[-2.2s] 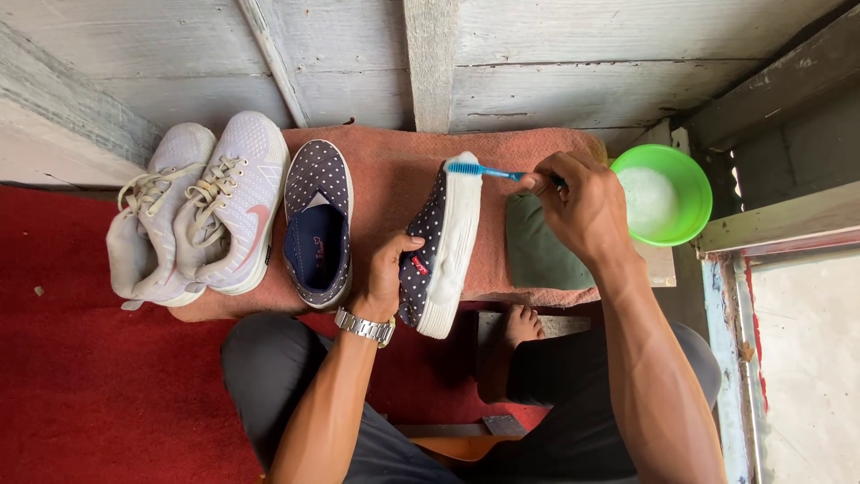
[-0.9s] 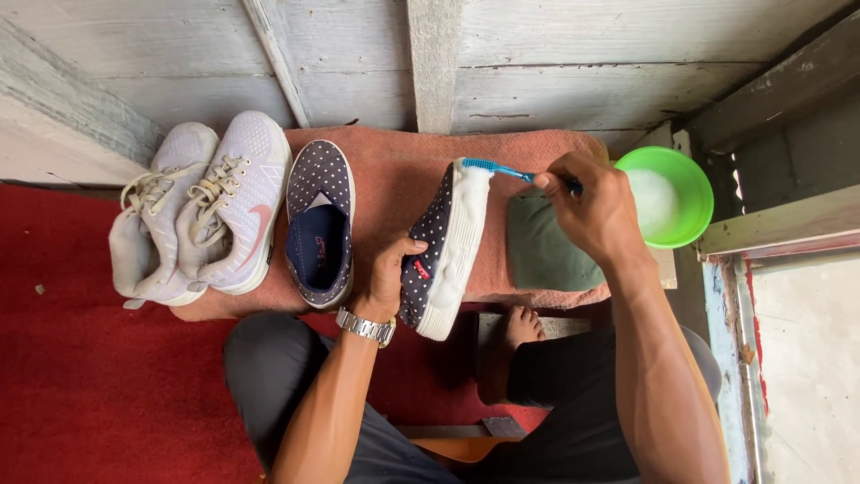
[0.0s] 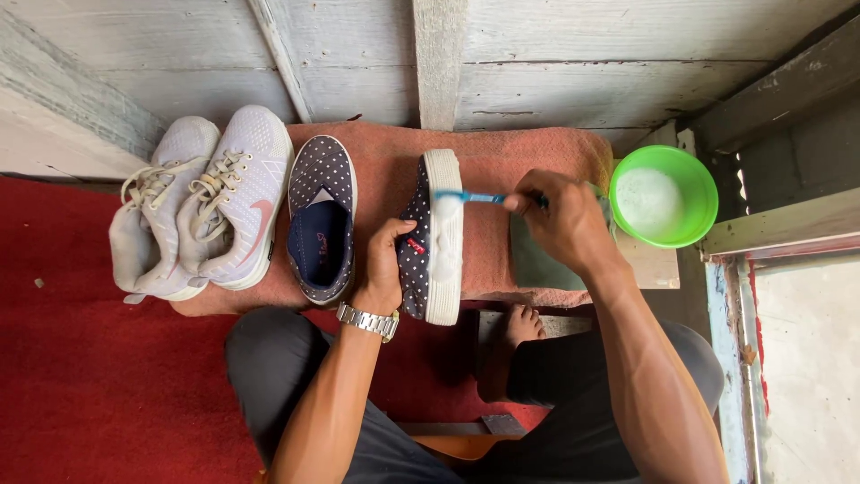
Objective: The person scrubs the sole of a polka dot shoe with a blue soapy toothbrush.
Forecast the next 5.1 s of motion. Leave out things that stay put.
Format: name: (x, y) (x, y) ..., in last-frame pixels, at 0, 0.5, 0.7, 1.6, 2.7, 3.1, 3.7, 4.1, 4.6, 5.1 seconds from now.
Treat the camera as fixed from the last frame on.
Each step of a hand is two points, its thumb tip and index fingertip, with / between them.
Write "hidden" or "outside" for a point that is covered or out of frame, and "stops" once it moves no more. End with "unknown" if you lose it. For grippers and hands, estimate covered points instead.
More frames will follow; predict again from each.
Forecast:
blue toothbrush: (489, 198) (482, 249) (481, 284) (681, 210) (695, 213) (696, 210) (705, 199) (698, 211) stops
right hand: (507, 200)/(516, 199) (502, 241)/(502, 249) (509, 271)/(506, 279) (722, 236)/(709, 235) (740, 235)/(718, 234) (737, 236)/(717, 235) (738, 228)/(736, 216) (728, 236)/(724, 227) (742, 241)/(727, 229) (744, 245)/(720, 242)

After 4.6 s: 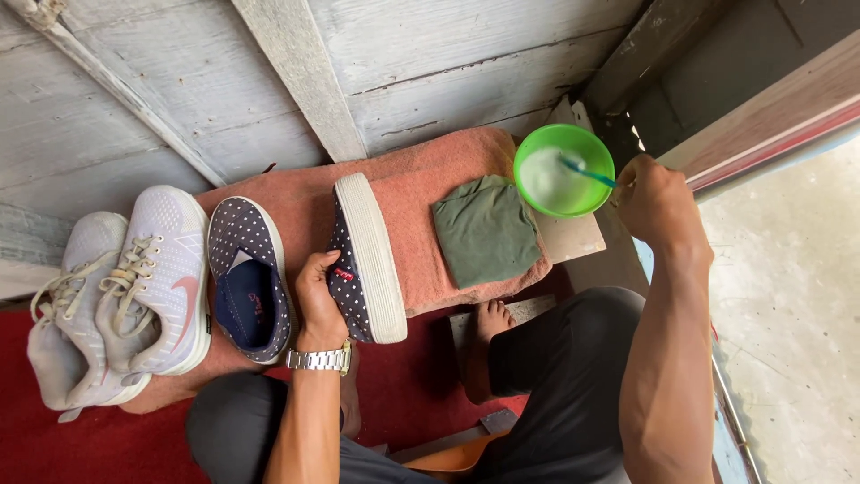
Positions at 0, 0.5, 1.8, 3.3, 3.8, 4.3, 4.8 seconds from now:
navy polka dot slip-on shoe: (365, 259) (367, 261) (363, 260) (361, 263) (357, 265) (354, 264) (348, 265)
blue toothbrush: (599, 177) (597, 181) (580, 157) (396, 211) (393, 211) stops
left hand: (333, 254)/(329, 263) (334, 256)/(328, 263) (333, 254)/(329, 260) (329, 255)/(336, 256) (333, 256)/(341, 249) (336, 256)/(344, 250) (342, 255)/(348, 259)
right hand: (637, 194)/(624, 187) (639, 198)/(621, 201) (618, 165)/(600, 175) (419, 212)/(416, 208) (411, 210)/(412, 207) stops

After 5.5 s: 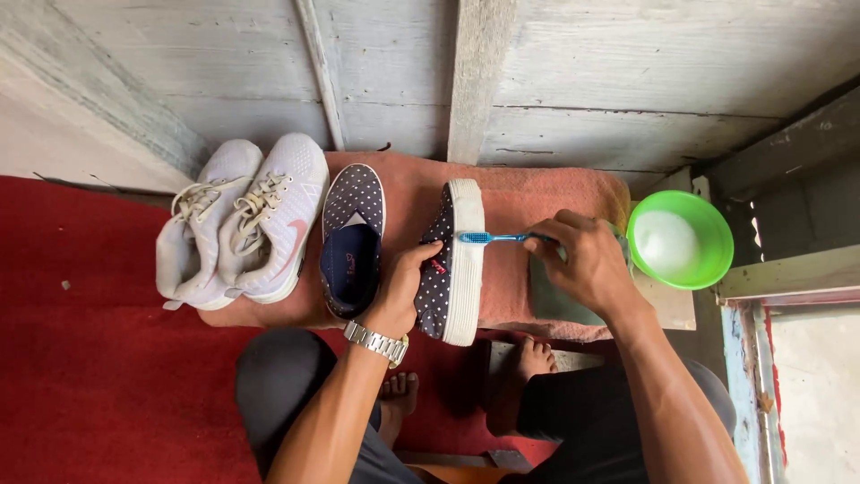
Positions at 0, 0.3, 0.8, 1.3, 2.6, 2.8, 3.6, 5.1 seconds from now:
blue toothbrush: (511, 238) (511, 238) (506, 253) (506, 259) (509, 255) (508, 251) (501, 270) (509, 270)
left hand: (450, 244)/(450, 249) (444, 243)/(446, 247) (446, 243)/(448, 255) (439, 240)/(433, 279) (433, 220)/(427, 262) (434, 221)/(424, 263) (443, 216)/(434, 258) (451, 204)/(451, 246)
right hand: (531, 242)/(528, 235) (527, 244)/(526, 233) (522, 255)/(521, 247) (521, 260)/(522, 253) (526, 257)/(526, 251) (527, 256)/(527, 246) (522, 271)/(516, 261) (533, 270)/(527, 262)

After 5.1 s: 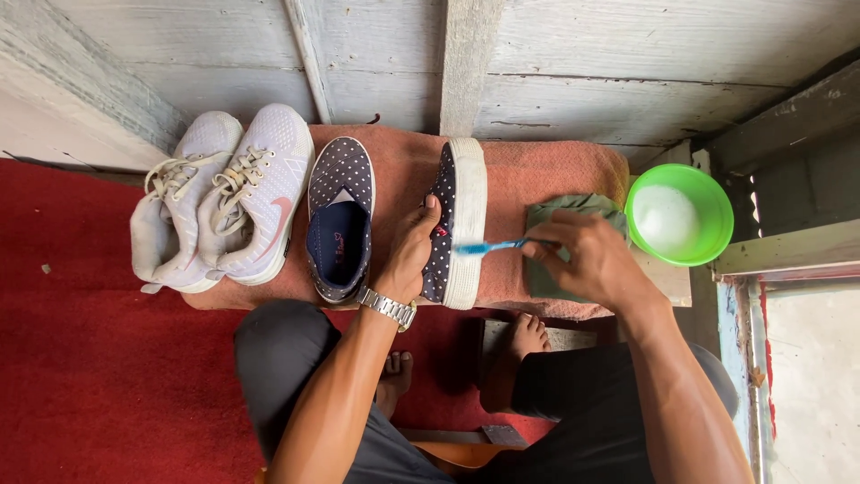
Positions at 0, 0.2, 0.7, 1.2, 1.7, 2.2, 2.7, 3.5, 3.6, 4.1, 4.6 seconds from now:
blue toothbrush: (505, 245) (515, 230) (505, 261) (511, 238) (505, 254) (503, 257) (505, 256) (502, 264) (497, 276) (505, 250) (494, 279)
right hand: (530, 245)/(523, 236) (540, 234)/(534, 227) (529, 259)/(518, 252) (540, 242)/(532, 233) (534, 255)/(522, 247) (533, 258)/(520, 254) (534, 257)/(519, 248) (531, 262)/(513, 252) (522, 272)/(505, 259) (524, 247)/(530, 238) (503, 271)/(511, 253)

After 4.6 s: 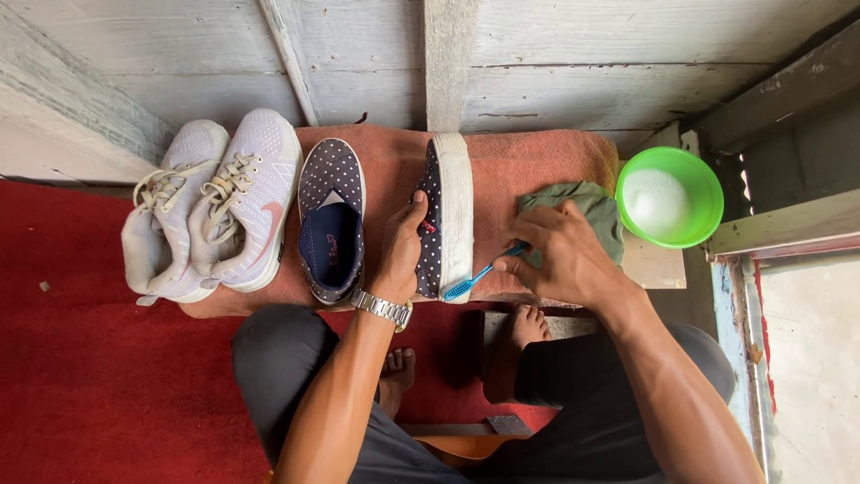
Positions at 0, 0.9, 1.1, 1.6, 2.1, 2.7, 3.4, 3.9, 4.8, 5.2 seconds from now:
blue toothbrush: (485, 272) (494, 244) (488, 261) (497, 248) (479, 276) (497, 258) (494, 264) (497, 263) (485, 262) (494, 247)
right hand: (494, 263)/(501, 245) (502, 242)/(524, 221) (497, 259)/(514, 237) (508, 245)/(528, 225) (489, 273)/(507, 255) (513, 249)/(526, 237) (509, 255)/(523, 245) (508, 260)/(527, 247) (500, 256)/(511, 241) (508, 245)/(522, 226)

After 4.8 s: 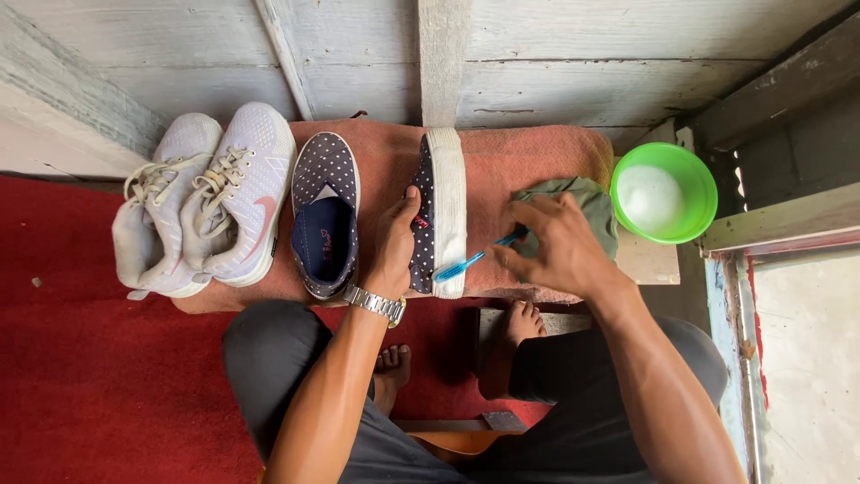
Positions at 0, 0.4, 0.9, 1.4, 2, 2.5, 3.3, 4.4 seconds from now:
blue toothbrush: (480, 255) (489, 241) (503, 206) (500, 207) (495, 202) (488, 216) (489, 224) (491, 224)
right hand: (495, 249)/(506, 235) (503, 238)/(517, 220) (513, 208)/(537, 199) (512, 210)/(533, 197) (507, 204)/(529, 195) (496, 215)/(519, 202) (499, 226)/(521, 212) (497, 224)/(517, 211)

